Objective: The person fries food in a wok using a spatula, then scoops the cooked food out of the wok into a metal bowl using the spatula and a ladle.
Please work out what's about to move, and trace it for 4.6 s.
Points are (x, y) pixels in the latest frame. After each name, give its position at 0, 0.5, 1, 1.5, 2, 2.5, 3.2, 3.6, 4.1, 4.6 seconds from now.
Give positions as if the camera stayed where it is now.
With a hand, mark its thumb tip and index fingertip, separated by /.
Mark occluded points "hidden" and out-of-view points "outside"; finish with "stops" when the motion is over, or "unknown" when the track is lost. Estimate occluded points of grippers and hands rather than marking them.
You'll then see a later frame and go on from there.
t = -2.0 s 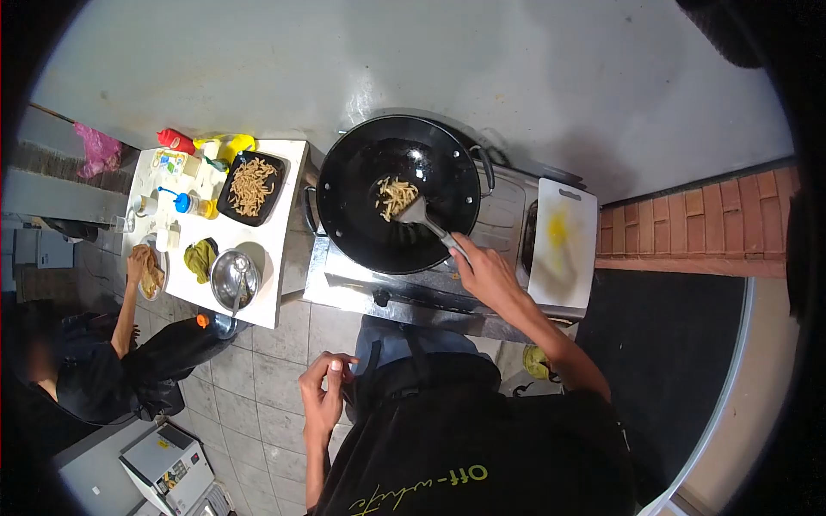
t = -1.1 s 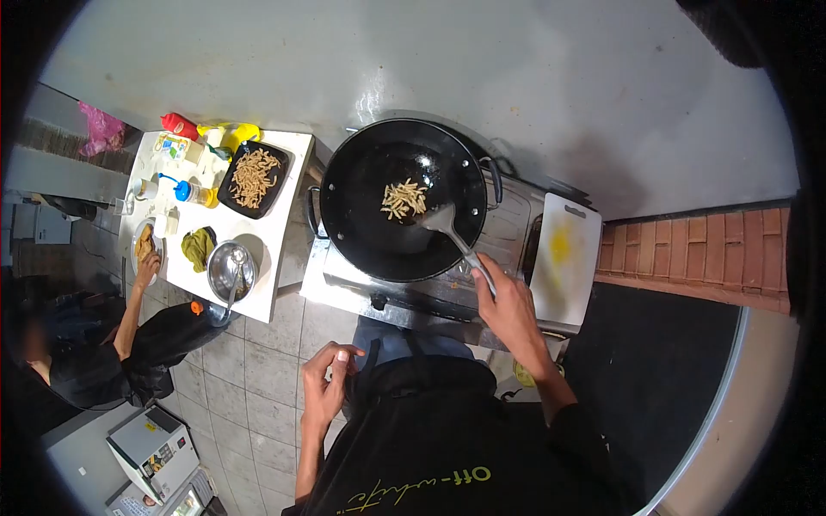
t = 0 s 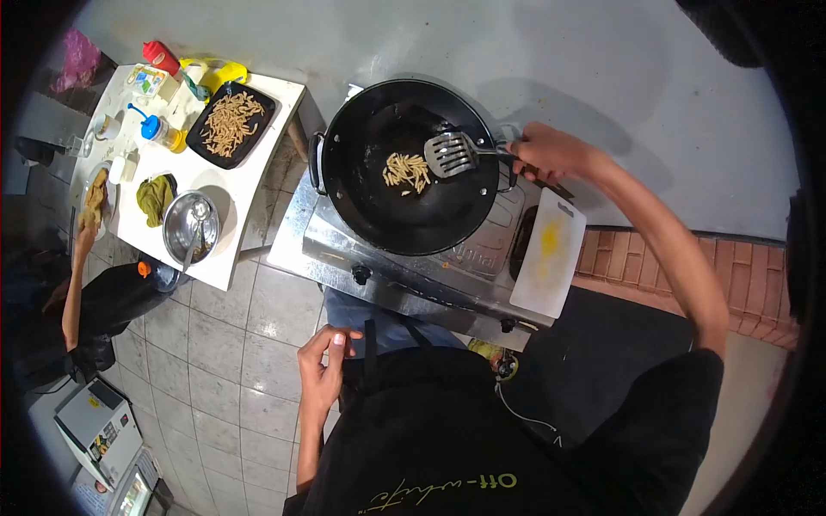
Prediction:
slotted metal spatula: (480, 154) (446, 160) (475, 151) (470, 142) (442, 161) (477, 152) (480, 146) (446, 158) (450, 222) (495, 175)
small batch of fried food strips: (407, 172) (384, 173) (408, 173) (393, 179) (390, 179) (413, 177) (413, 179) (394, 194) (419, 179) (412, 177)
left hand: (340, 331)/(355, 340) (334, 333)/(350, 340) (342, 329)/(357, 337) (332, 340)/(348, 347) (333, 345)/(350, 350) (341, 343)/(357, 349) (342, 347)/(358, 352) (339, 350)/(354, 353) (343, 344)/(358, 348) (324, 338)/(335, 343)
right hand: (510, 148)/(522, 170) (481, 149)/(490, 173) (497, 143)/(504, 153) (507, 140)/(507, 149) (469, 152)/(470, 164) (497, 144)/(504, 151) (504, 140)/(513, 145) (488, 165)/(498, 179) (471, 257)/(473, 232) (526, 205)/(523, 212)

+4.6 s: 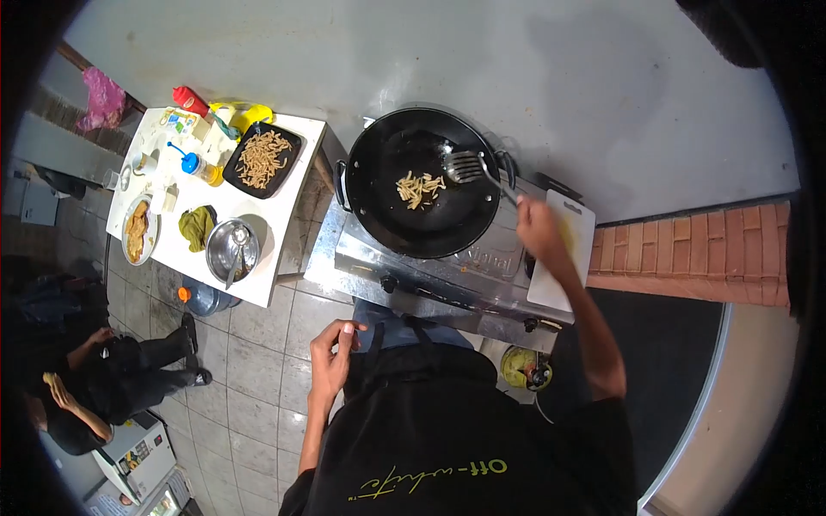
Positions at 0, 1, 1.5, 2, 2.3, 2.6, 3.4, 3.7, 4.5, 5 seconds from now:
slotted metal spatula: (489, 179) (466, 176) (441, 170) (425, 214) (417, 171) (434, 210) (472, 193) (467, 194) (441, 188) (472, 189)
small batch of fried food strips: (419, 190) (413, 179) (392, 175) (412, 173) (408, 180) (412, 193) (409, 186) stops
left hand: (351, 324)/(362, 331) (294, 270)/(304, 282) (290, 263)/(297, 271) (288, 258)/(294, 268) (285, 261)/(290, 271) (274, 265)/(280, 273) (283, 275)/(289, 284) (277, 280)/(285, 288) (260, 283)/(267, 292) (268, 286)/(275, 295)
right hand: (518, 201)/(519, 208) (482, 174)/(492, 183) (470, 183)/(480, 197) (424, 247)/(440, 230) (424, 212)/(437, 192) (441, 246)/(452, 223) (491, 224)/(497, 222) (490, 195)/(500, 212) (478, 189)/(482, 206) (487, 187)/(500, 195)

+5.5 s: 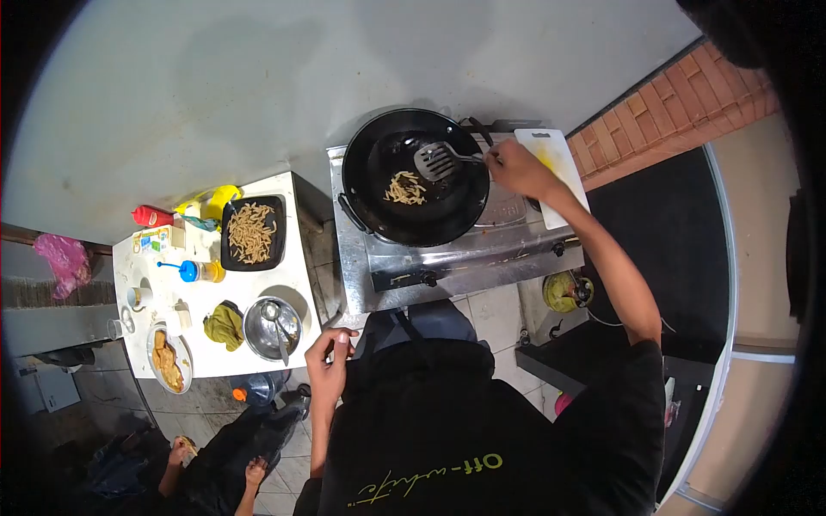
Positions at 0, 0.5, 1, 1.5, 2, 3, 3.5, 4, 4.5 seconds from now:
slotted metal spatula: (458, 157) (435, 199) (495, 198) (475, 177) (457, 179) (455, 171) (449, 162) (445, 180) (465, 175)
small batch of fried food strips: (405, 188) (420, 183) (424, 178) (431, 180) (420, 186) (422, 184) (422, 181) (419, 185) (428, 183)
left hand: (345, 334)/(353, 339) (354, 319)/(361, 325) (348, 328)/(357, 335) (403, 325)/(413, 332) (419, 349)/(430, 351) (420, 335)/(431, 337) (410, 328)/(421, 333) (400, 333)/(411, 338) (386, 310)/(395, 317)
right hand: (484, 163)/(494, 170) (471, 224)/(447, 200) (522, 234)/(520, 216) (509, 206)/(505, 190) (494, 199)/(488, 181) (493, 194)/(486, 174) (487, 189)/(481, 168) (479, 205)/(474, 183) (493, 210)/(493, 190)

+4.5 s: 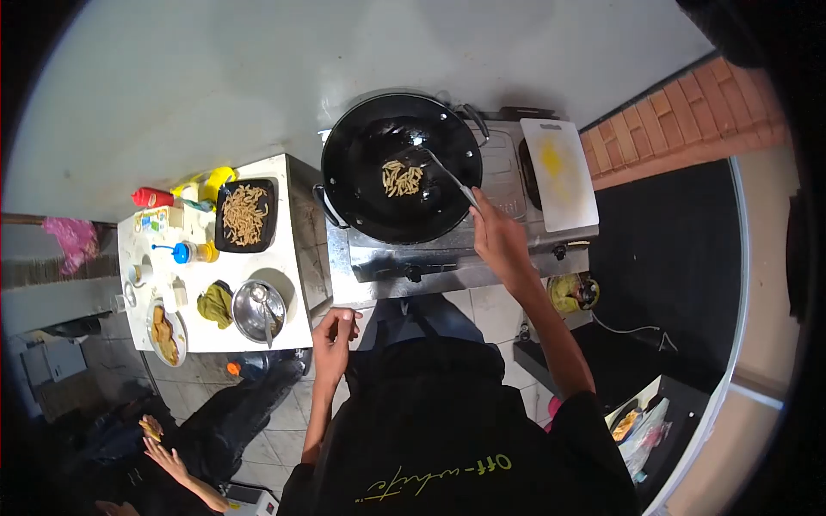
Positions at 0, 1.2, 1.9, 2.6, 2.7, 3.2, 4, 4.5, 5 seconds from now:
slotted metal spatula: (445, 172) (427, 186) (427, 182) (416, 160) (424, 164) (449, 154) (421, 166) (448, 144) (452, 144)
small batch of fried food strips: (401, 179) (409, 181) (411, 177) (425, 172) (421, 176) (421, 179) (380, 169) (410, 165) (385, 169)
left hand: (348, 312)/(359, 319) (488, 345)/(485, 348) (477, 334)/(474, 337) (475, 335)/(470, 337) (476, 335)/(471, 337) (473, 340)/(470, 342) (397, 290)/(402, 300) (370, 256)/(380, 267) (359, 289)/(372, 295)
right hand: (474, 213)/(477, 190) (429, 169)/(438, 159) (430, 162)/(438, 154) (431, 193)/(429, 163) (437, 199)/(437, 171) (464, 184)/(469, 175) (442, 157)/(452, 158) (458, 134)/(457, 126) (470, 132)/(478, 131)

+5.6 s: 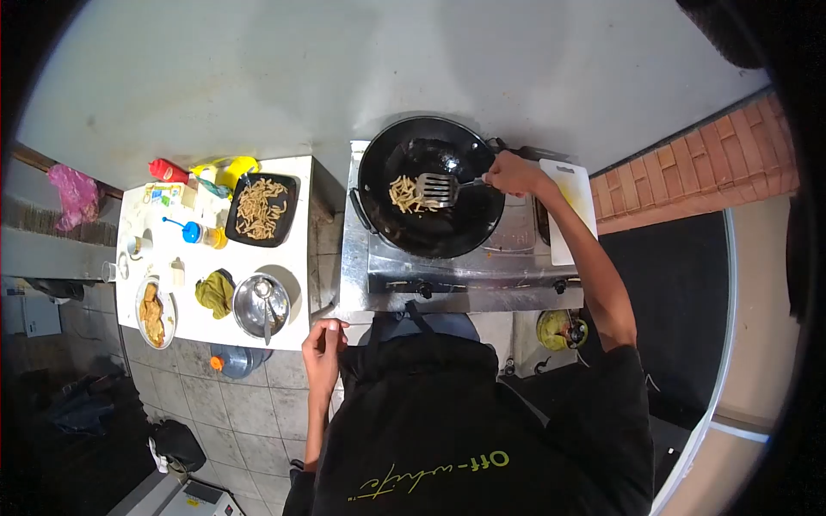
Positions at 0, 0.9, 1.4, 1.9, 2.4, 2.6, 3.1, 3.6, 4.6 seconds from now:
slotted metal spatula: (460, 186) (458, 194) (490, 211) (506, 235) (507, 225) (498, 216) (494, 217) (496, 224) (458, 203)
small batch of fried food strips: (407, 195) (416, 207) (437, 205) (446, 205) (444, 207) (446, 206) (448, 209) (445, 210) (437, 203)
left hand: (335, 321)/(346, 328) (326, 358)/(337, 362) (416, 371)/(423, 372) (474, 378)/(475, 380) (374, 420)/(381, 419) (396, 425)/(401, 429) (364, 397)/(375, 411) (387, 403)/(387, 399) (366, 337)/(369, 350)
right hand: (486, 179)/(501, 189) (482, 208)/(482, 192) (521, 238)/(514, 248) (525, 261)/(511, 257) (516, 246)/(512, 253) (512, 234)/(511, 237) (511, 238)/(517, 237) (514, 240)/(518, 241) (485, 225)/(473, 201)

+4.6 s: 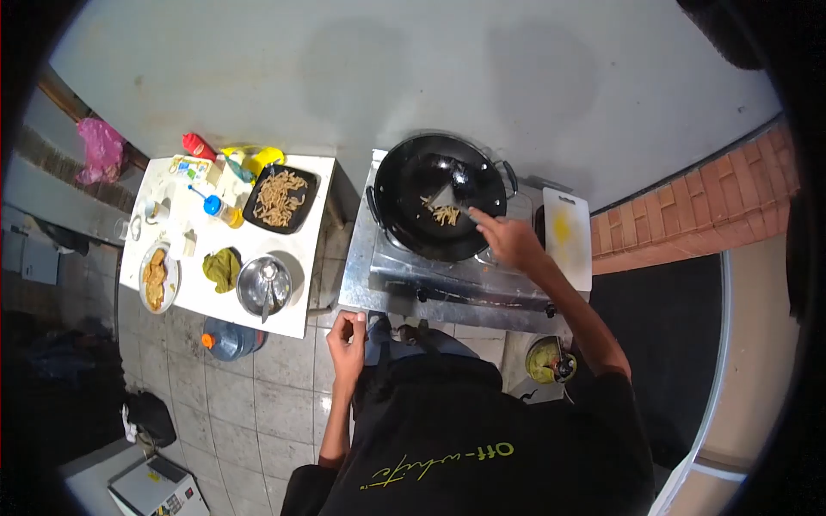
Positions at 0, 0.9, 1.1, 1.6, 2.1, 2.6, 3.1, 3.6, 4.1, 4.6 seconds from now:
slotted metal spatula: (461, 208) (483, 187) (496, 171) (488, 180) (482, 176) (495, 192) (489, 201) (478, 198) (472, 208) (484, 192)
small batch of fried food strips: (443, 212) (438, 205) (435, 205) (435, 205) (435, 205) (435, 205) (435, 205) (430, 208) (431, 199) (431, 199)
left hand: (360, 314)/(362, 328) (359, 271)/(354, 282) (345, 269)/(340, 283) (326, 275)/(323, 288) (358, 272)/(351, 282) (409, 340)/(402, 345) (435, 382)/(420, 392) (396, 343)/(394, 347) (372, 282)/(357, 286) (367, 275)/(364, 285)
right hand: (482, 230)/(474, 208) (505, 189)/(512, 207) (503, 179)/(517, 192) (508, 176)/(523, 193) (501, 189)/(519, 202) (510, 207)/(509, 200) (497, 209)/(498, 196) (495, 200)/(496, 190) (481, 199)/(488, 193) (493, 207)/(499, 208)

